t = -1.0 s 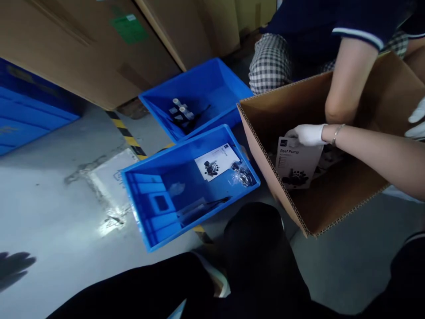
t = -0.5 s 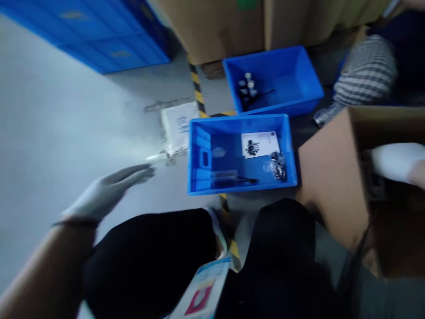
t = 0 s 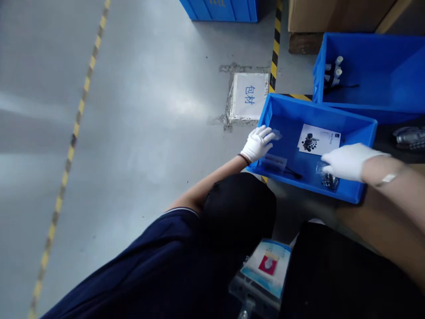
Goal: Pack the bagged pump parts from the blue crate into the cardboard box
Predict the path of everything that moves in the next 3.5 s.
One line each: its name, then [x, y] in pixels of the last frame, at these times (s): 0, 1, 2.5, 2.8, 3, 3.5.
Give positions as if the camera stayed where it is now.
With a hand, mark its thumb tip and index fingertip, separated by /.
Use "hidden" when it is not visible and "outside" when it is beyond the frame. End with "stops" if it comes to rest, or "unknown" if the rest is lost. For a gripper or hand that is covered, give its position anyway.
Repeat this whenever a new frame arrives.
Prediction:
bunch of clear bagged parts: [276, 135] [271, 136] [254, 140] [257, 140] [257, 141] [262, 141]
left hand: [270, 145]/[273, 136] [257, 140]/[256, 123] [250, 130]/[255, 129] stops
right hand: [324, 173]/[328, 167] [273, 137]/[279, 129] [279, 160]/[282, 151] [270, 170]/[272, 162] [272, 162]/[279, 157] [268, 132]/[268, 133]

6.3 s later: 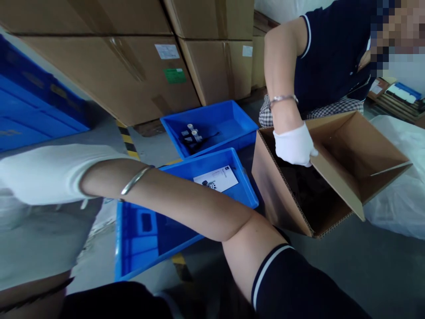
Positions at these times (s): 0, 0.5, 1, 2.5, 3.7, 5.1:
bunch of clear bagged parts: hidden hidden [10, 198] [100, 203] [132, 225] [135, 229]

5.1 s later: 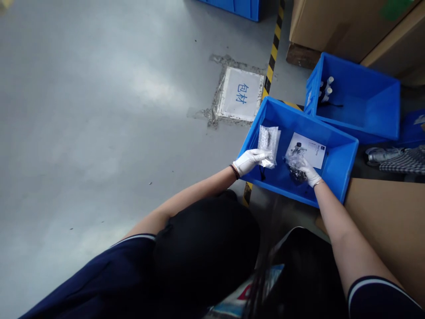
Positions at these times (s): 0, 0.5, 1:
bunch of clear bagged parts: [268, 145] [266, 137] [271, 132]
clear bag of black pump parts: [297, 168] [269, 163] [315, 159]
left hand: [269, 156]/[269, 157] [265, 148]/[268, 143] [272, 142]/[273, 143]
right hand: [297, 170]/[295, 157] [270, 154]/[262, 153] [311, 156]/[313, 151]

